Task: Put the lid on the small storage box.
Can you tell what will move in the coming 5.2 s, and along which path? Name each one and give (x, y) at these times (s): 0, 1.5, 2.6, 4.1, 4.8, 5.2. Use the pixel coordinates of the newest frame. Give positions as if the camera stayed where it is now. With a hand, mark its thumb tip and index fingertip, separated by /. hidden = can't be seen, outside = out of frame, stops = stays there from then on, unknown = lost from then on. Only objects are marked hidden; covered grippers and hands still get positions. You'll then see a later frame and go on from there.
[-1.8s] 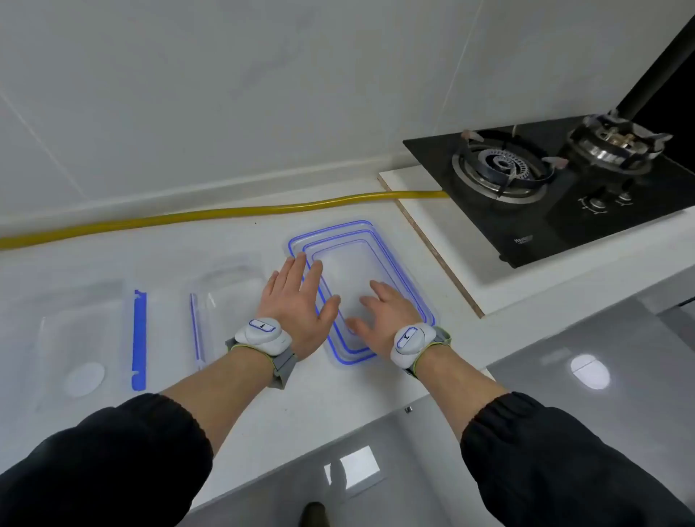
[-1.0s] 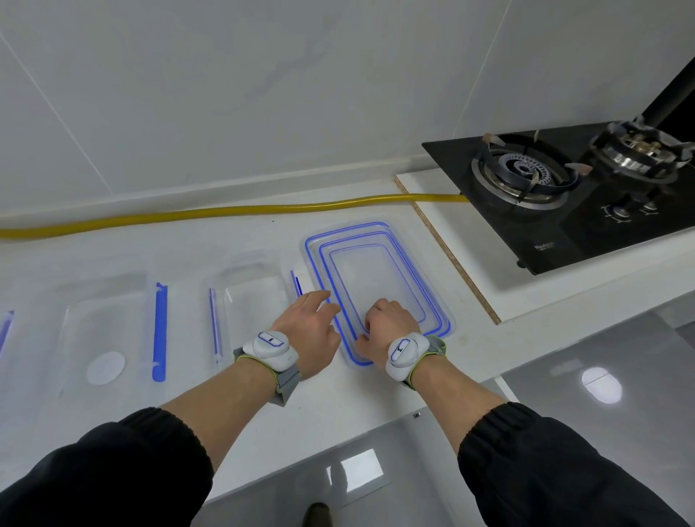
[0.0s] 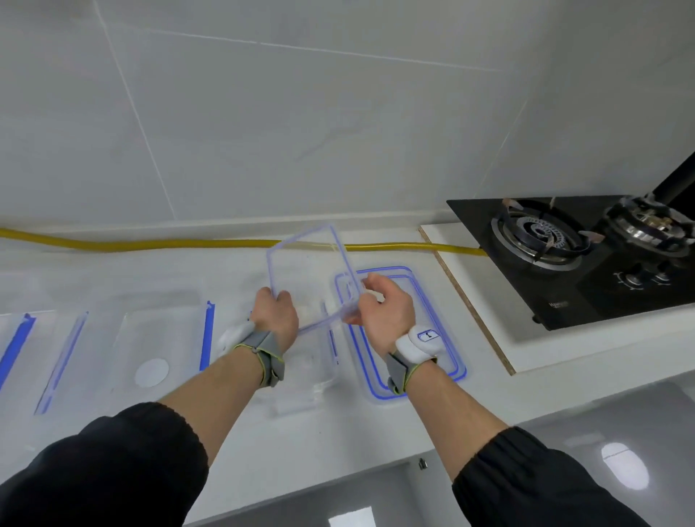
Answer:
small clear lid with blue rim: (313, 280) (289, 334) (293, 336) (131, 327) (143, 337) (143, 346)
small clear storage box with blue latches: (295, 353) (295, 353) (292, 344) (120, 343) (137, 350) (140, 356)
left hand: (279, 293)/(278, 297) (248, 363)/(253, 355) (251, 333)/(251, 343) (53, 321)/(65, 326) (67, 337)/(71, 343) (73, 332)/(70, 330)
right hand: (364, 295)/(357, 281) (323, 334)/(336, 346) (323, 341)/(338, 331) (165, 323)/(169, 335) (173, 333)/(169, 345) (182, 332)/(181, 340)

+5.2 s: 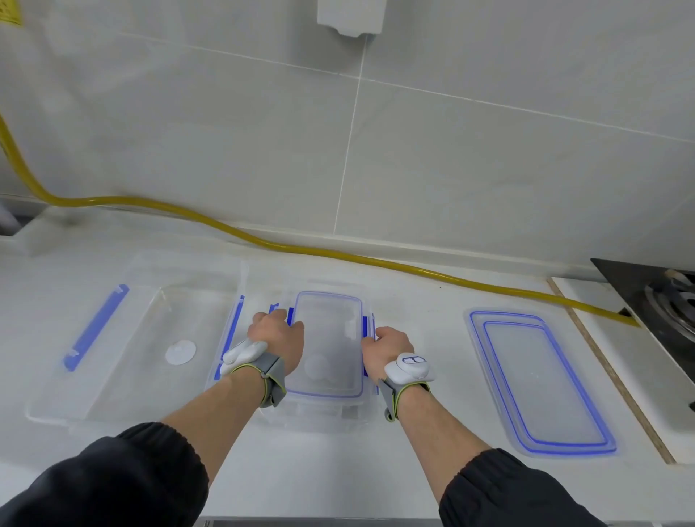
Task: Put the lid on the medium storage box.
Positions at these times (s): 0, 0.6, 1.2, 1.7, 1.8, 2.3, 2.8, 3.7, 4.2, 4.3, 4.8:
medium clear lid with blue rim: (539, 380) (539, 380) (539, 380) (542, 383) (541, 383) (551, 371) (567, 343) (444, 282) (338, 306) (329, 315) (324, 345)
left hand: (294, 322)/(282, 318) (406, 333)/(394, 322) (497, 377)/(484, 371) (507, 389)/(495, 386) (506, 392)/(497, 390) (509, 393)/(503, 395) (524, 387)/(518, 391) (417, 301)/(388, 306) (287, 314)/(287, 332) (278, 323)/(277, 335) (272, 345)/(266, 344)
right hand: (372, 341)/(382, 349) (497, 371)/(500, 384) (539, 409)/(542, 403) (522, 415)/(545, 431) (522, 415)/(544, 432) (539, 398)/(557, 410) (576, 361)/(576, 345) (537, 297)/(521, 272) (399, 315)/(395, 309) (382, 329)/(388, 324) (369, 367)/(380, 384)

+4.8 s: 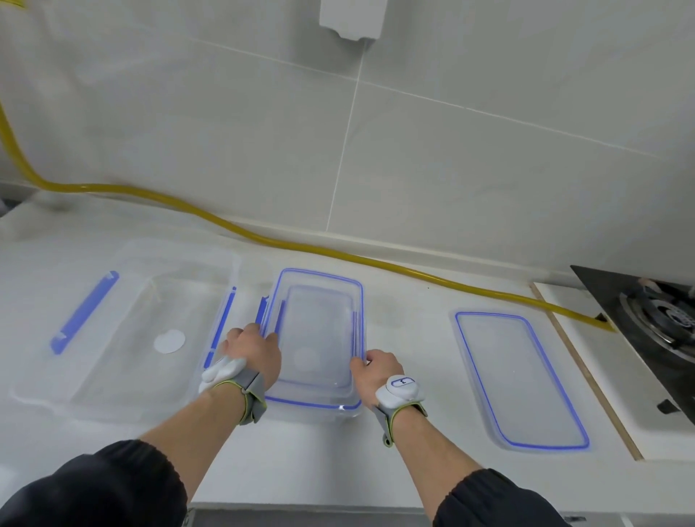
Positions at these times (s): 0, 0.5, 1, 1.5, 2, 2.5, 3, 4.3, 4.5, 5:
small clear lid with blue rim: (316, 338) (316, 338) (316, 338) (316, 338) (316, 338) (313, 324) (242, 268) (165, 309) (169, 309) (165, 318)
medium clear lid with blue rim: (314, 338) (313, 338) (313, 340) (313, 341) (312, 340) (312, 328) (242, 271) (165, 312) (169, 312) (166, 320)
small clear storage box with blue latches: (316, 347) (316, 347) (316, 347) (316, 347) (316, 347) (313, 332) (243, 279) (165, 317) (169, 317) (164, 326)
medium clear storage box with blue latches: (311, 351) (311, 351) (311, 351) (311, 351) (312, 346) (311, 337) (239, 285) (162, 323) (167, 323) (165, 331)
left hand: (264, 335)/(257, 334) (265, 329)/(251, 325) (270, 310)/(256, 330) (268, 316)/(257, 323) (267, 314)/(258, 320) (260, 318)/(255, 318) (175, 249)/(168, 266) (94, 291)/(91, 307) (99, 294)/(100, 306) (97, 300)/(99, 305)
right hand: (358, 359)/(368, 375) (356, 352)/(363, 355) (353, 324)/(363, 348) (356, 324)/(359, 340) (355, 324)/(358, 340) (355, 319)/(365, 341) (291, 259)/(299, 283) (205, 298)/(214, 317) (212, 297)/(227, 312) (201, 305)/(211, 314)

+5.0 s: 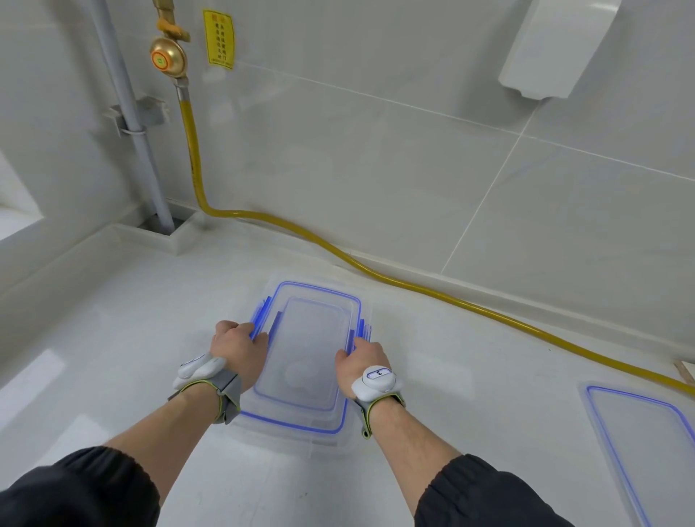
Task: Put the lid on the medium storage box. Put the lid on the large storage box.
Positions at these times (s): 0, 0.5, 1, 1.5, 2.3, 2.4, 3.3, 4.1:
large clear lid with blue rim: (652, 462) (652, 462) (652, 462) (652, 462) (652, 478) (646, 477) (637, 468) (576, 410)
left hand: (259, 331)/(254, 333) (319, 330)/(306, 317) (449, 365)/(430, 348) (599, 421)/(571, 399) (688, 513)/(649, 476) (684, 514)/(642, 474) (659, 509)/(617, 481) (678, 445)/(627, 426)
right hand: (345, 349)/(350, 357) (395, 349)/(402, 341) (538, 404)/(531, 420) outside outside outside outside outside/(691, 473)

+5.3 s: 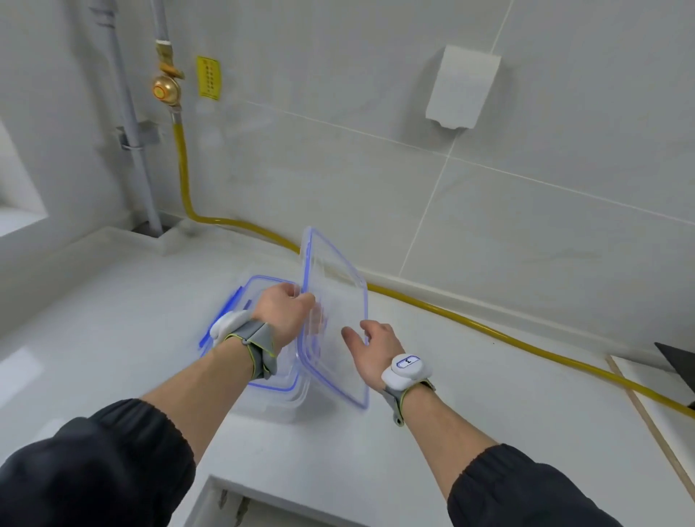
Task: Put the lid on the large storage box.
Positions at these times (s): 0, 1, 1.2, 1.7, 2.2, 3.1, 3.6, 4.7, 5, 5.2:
small clear lid with blue rim: (271, 335) (271, 335) (271, 335) (271, 335) (271, 335) (276, 334) (276, 335) (283, 379) (297, 433) (304, 471)
medium clear lid with blue rim: (266, 331) (266, 331) (266, 331) (266, 331) (266, 331) (274, 334) (274, 336) (281, 380) (295, 434) (301, 473)
large clear lid with blue rim: (333, 317) (259, 324) (259, 325) (265, 329) (269, 332) (268, 329) (270, 332) (280, 380) (298, 445) (309, 491)
small clear storage box with blue latches: (274, 344) (274, 344) (274, 344) (274, 344) (274, 344) (276, 340) (276, 341) (283, 387) (298, 442) (305, 482)
medium clear storage box with blue latches: (269, 348) (269, 348) (269, 348) (269, 348) (269, 348) (275, 344) (274, 345) (282, 390) (296, 446) (303, 486)
large clear storage box with blue latches: (268, 351) (268, 351) (268, 351) (268, 351) (268, 351) (275, 348) (274, 349) (281, 393) (295, 448) (301, 488)
left hand: (308, 302)/(314, 309) (220, 309)/(214, 307) (218, 314)/(214, 325) (221, 321)/(217, 321) (233, 322)/(210, 327) (230, 315)/(222, 313) (240, 309)/(226, 301) (233, 355)/(216, 354) (237, 414)/(216, 412) (233, 459)/(209, 460)
right hand: (345, 329)/(359, 322) (306, 330)/(319, 341) (305, 331)/(318, 340) (315, 331)/(328, 339) (322, 335)/(335, 347) (327, 333)/(328, 338) (321, 330)/(340, 321) (334, 365)/(349, 353) (357, 411)/(366, 396) (367, 445)/(374, 421)

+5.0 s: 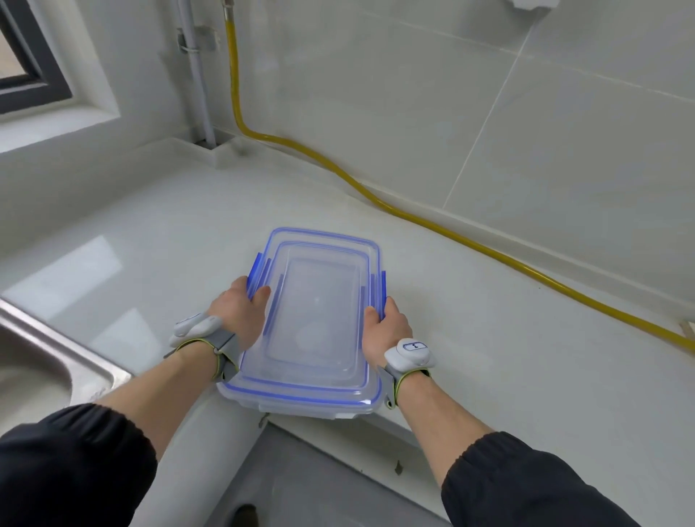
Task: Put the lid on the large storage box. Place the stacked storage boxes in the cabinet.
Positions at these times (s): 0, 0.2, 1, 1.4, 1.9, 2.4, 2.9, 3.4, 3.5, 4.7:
small clear lid with blue rim: (315, 315) (320, 352) (296, 517) outside outside outside (317, 495) (320, 463) (320, 459) (318, 409)
medium clear lid with blue rim: (313, 316) (318, 354) (295, 525) outside outside outside (316, 499) (320, 465) (320, 460) (317, 411)
large clear lid with blue rim: (312, 316) (312, 344) (287, 474) (272, 524) outside outside (315, 481) (319, 450) (319, 445) (319, 397)
small clear storage box with blue latches: (315, 323) (319, 359) (295, 520) outside outside outside (316, 497) (320, 465) (320, 461) (317, 411)
medium clear storage box with blue latches: (313, 326) (317, 364) outside outside outside outside (316, 501) (319, 468) (319, 464) (317, 413)
large clear storage box with blue latches: (312, 329) (316, 367) outside outside outside outside (315, 502) (319, 468) (319, 464) (316, 413)
left hand: (262, 286)/(246, 285) (253, 316)/(235, 317) (208, 444)/(181, 427) (183, 501)/(154, 477) outside/(153, 524) (233, 518)/(217, 515) (278, 458)/(270, 453) (294, 431)/(284, 426) (296, 428)/(284, 422) (313, 430)/(302, 407)
right hand: (374, 306)/(386, 299) (378, 332)/(390, 319) (369, 441)/(385, 409) (358, 481)/(374, 437) (340, 526)/(359, 484) (352, 517)/(369, 489) (358, 474)/(360, 482) (350, 448)/(356, 471) (351, 443)/(354, 466) (343, 397)/(343, 414)

